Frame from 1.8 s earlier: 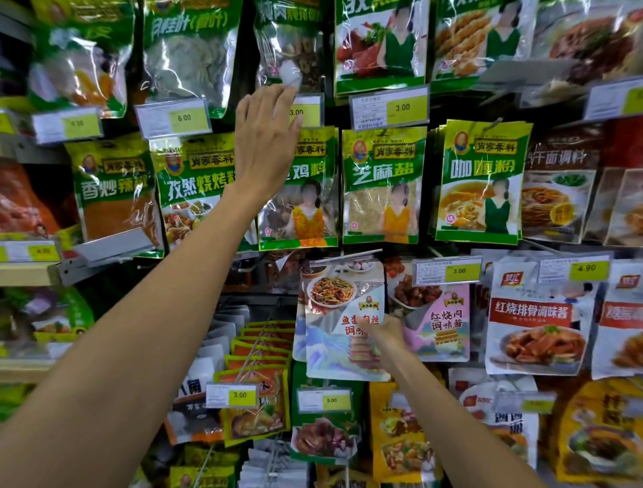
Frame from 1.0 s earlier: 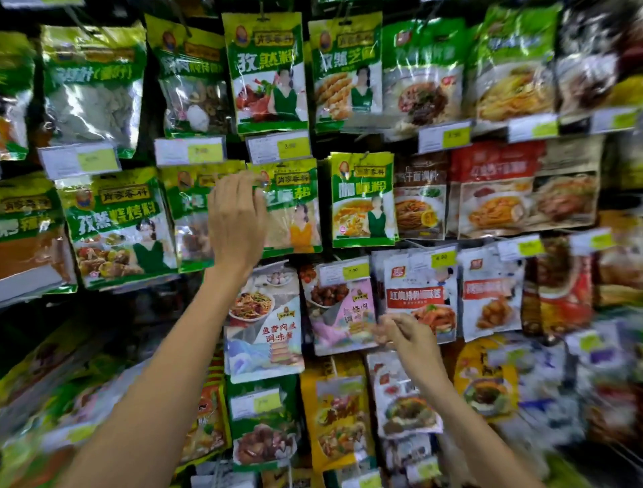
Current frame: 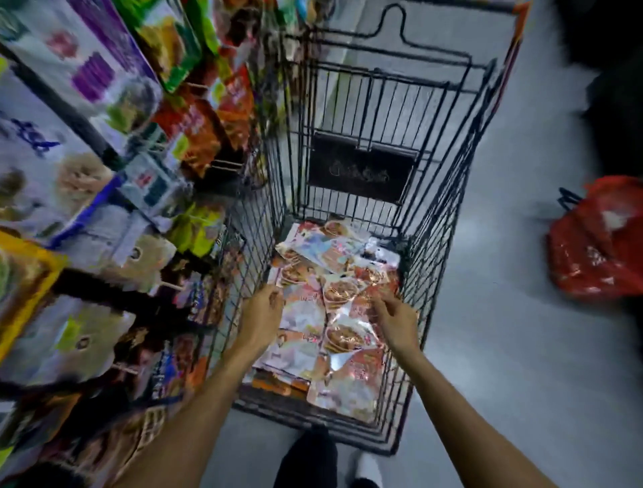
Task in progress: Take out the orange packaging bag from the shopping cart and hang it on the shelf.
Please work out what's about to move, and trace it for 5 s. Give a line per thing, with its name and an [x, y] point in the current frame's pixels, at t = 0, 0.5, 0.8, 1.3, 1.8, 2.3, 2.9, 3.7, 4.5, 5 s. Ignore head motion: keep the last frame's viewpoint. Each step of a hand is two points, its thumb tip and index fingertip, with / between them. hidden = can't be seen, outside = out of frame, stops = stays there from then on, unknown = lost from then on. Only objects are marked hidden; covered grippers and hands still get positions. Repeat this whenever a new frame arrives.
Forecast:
white and blue sauce pouch: [325, 248] [325, 248] [330, 247] [365, 258] [371, 274] [363, 282] [355, 314] [354, 307] [3, 347] hidden
orange mapo tofu sauce pouch: hidden hidden hidden [321, 242] [322, 246] [310, 235] [297, 306] [295, 300] outside hidden
left hand: [280, 292]/[282, 301] [292, 245]/[294, 243] [295, 248]/[293, 240] [304, 240]/[295, 241] [321, 248]/[313, 250] [301, 231]/[302, 232] [295, 299]/[291, 293] [295, 302]/[286, 300] unknown
right hand: [375, 295]/[367, 310] [347, 246]/[354, 248] [340, 247]/[361, 248] [381, 258]/[379, 256] [388, 278]/[388, 275] [382, 283]/[380, 281] [363, 310]/[364, 311] [359, 306]/[362, 307] [18, 334]/[76, 328] unknown

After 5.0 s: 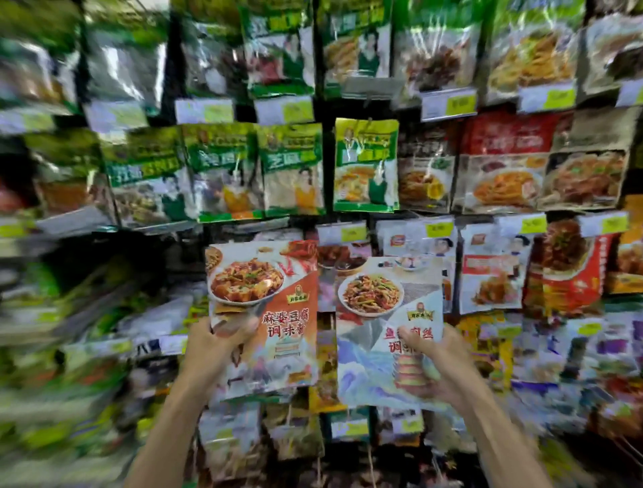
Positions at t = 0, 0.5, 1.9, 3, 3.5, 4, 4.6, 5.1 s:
white and blue sauce pouch: [388, 332] [260, 315] [275, 283] [273, 279] [265, 283] stops
orange mapo tofu sauce pouch: [263, 317] [145, 308] [164, 317] [197, 306] [217, 289] [220, 291] [218, 284] [230, 279]
left hand: [256, 319]/[249, 331] [120, 309]/[111, 318] [145, 312]/[144, 316] [157, 303]/[162, 298] [182, 288]/[184, 287] [188, 288]/[188, 287] [173, 261]/[188, 285] [188, 260]/[200, 279]
right hand: [394, 331]/[420, 346] [265, 308]/[270, 308] [284, 273]/[287, 279] [291, 294]/[302, 287] [156, 149]/[154, 141] [125, 129]/[122, 102] [129, 122]/[133, 93] [130, 124]/[135, 95]

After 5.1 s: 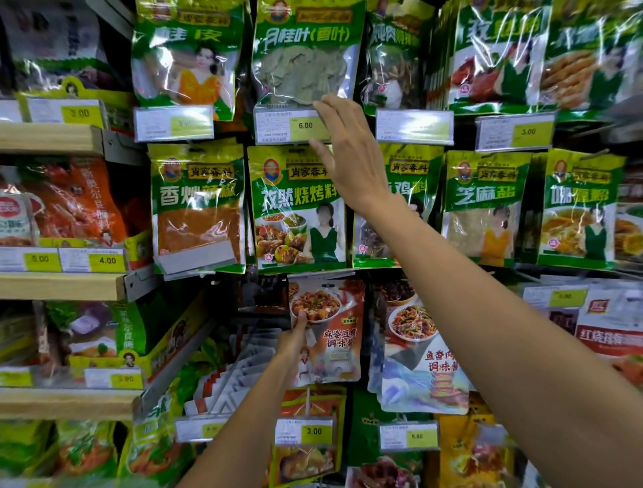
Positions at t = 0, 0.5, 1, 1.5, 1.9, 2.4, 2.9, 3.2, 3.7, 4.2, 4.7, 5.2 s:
orange mapo tofu sauce pouch: hidden hidden hidden outside outside outside outside outside outside outside outside [462, 420]
orange mapo tofu sauce pouch: hidden hidden hidden outside outside outside outside outside outside outside outside [328, 385]
left hand: [305, 310]/[314, 335] [313, 349]/[314, 348] outside outside outside outside outside outside outside outside outside [319, 374]/[297, 413]
right hand: [312, 137]/[321, 101] [391, 267]/[389, 255] outside unknown

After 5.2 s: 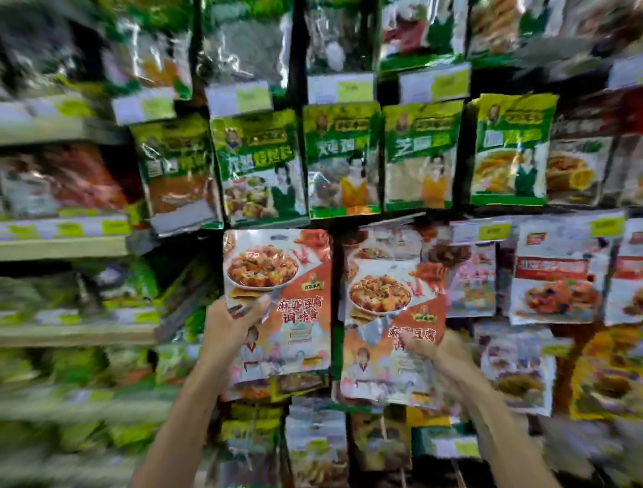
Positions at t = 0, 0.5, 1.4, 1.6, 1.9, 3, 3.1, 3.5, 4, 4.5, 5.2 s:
orange mapo tofu sauce pouch: [393, 330] [298, 297] [304, 275] [304, 275] [304, 275] hidden hidden hidden hidden hidden hidden
orange mapo tofu sauce pouch: [278, 304] [204, 296] [237, 296] [270, 294] [299, 313] [304, 291] [304, 289] [305, 283] [304, 278] [304, 278] hidden
left hand: [269, 295]/[254, 322] [195, 290]/[189, 298] [223, 292]/[218, 299] [255, 290]/[255, 289] [218, 223]/[224, 228] [246, 101]/[237, 75] [247, 102]/[237, 75] [248, 104]/[237, 77] [260, 148]/[261, 134] [475, 428]/[494, 445] outside
right hand: [399, 340]/[400, 333] [301, 297]/[307, 295] [307, 293]/[315, 284] [277, 292]/[283, 288] [306, 305]/[310, 305] [310, 283]/[314, 282] [310, 282]/[313, 280] [312, 274]/[322, 281] [332, 284]/[338, 278] outside outside

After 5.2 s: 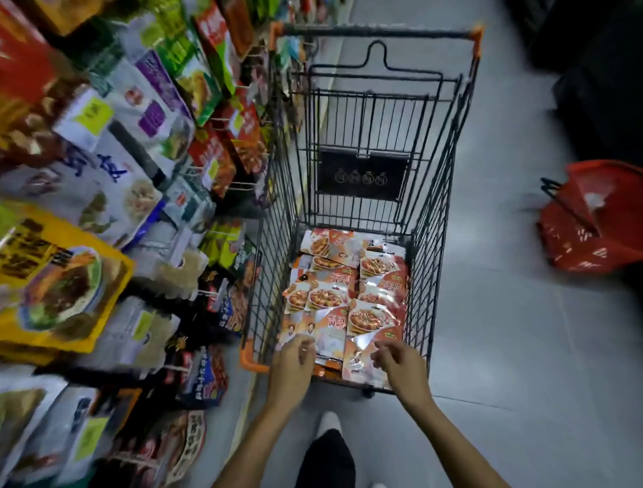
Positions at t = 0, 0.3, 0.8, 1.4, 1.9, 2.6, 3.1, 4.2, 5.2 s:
orange mapo tofu sauce pouch: [327, 320] [327, 320] [327, 320] [328, 318] [308, 289] hidden hidden hidden hidden
orange mapo tofu sauce pouch: [369, 340] [369, 340] [369, 340] [367, 340] [362, 305] [77, 434] hidden hidden hidden
left hand: [311, 344]/[314, 339] [311, 321]/[311, 320] [320, 321]/[302, 315] [328, 320]/[316, 316] [311, 297]/[299, 300] unknown
right hand: [382, 349]/[373, 349] [380, 334]/[379, 334] [367, 346]/[398, 344] [367, 343]/[381, 348] [365, 312]/[371, 312] [119, 431]/[145, 361] unknown

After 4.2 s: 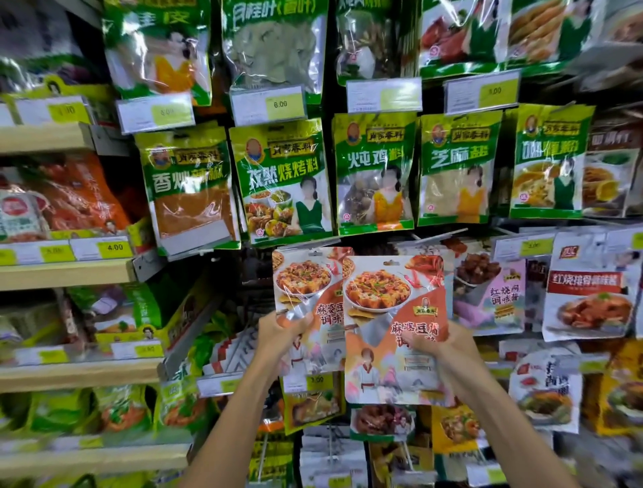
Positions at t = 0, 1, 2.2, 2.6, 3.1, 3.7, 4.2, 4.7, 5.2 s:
orange mapo tofu sauce pouch: [311, 310] [299, 292] hidden hidden hidden hidden hidden hidden hidden
orange mapo tofu sauce pouch: [395, 329] [359, 336] [327, 318] [330, 317] [325, 308] [321, 303] [317, 298] hidden hidden
left hand: [314, 316]/[301, 326] [244, 297]/[243, 294] [265, 109]/[254, 82] [267, 110]/[254, 81] [267, 110]/[254, 81] [261, 114]/[251, 80] [384, 288]/[388, 289] outside outside
right hand: [399, 334]/[404, 323] [361, 340]/[368, 330] [331, 321]/[336, 314] [336, 317]/[340, 312] [328, 310]/[335, 303] [336, 303]/[350, 304] [458, 366]/[446, 366] outside outside

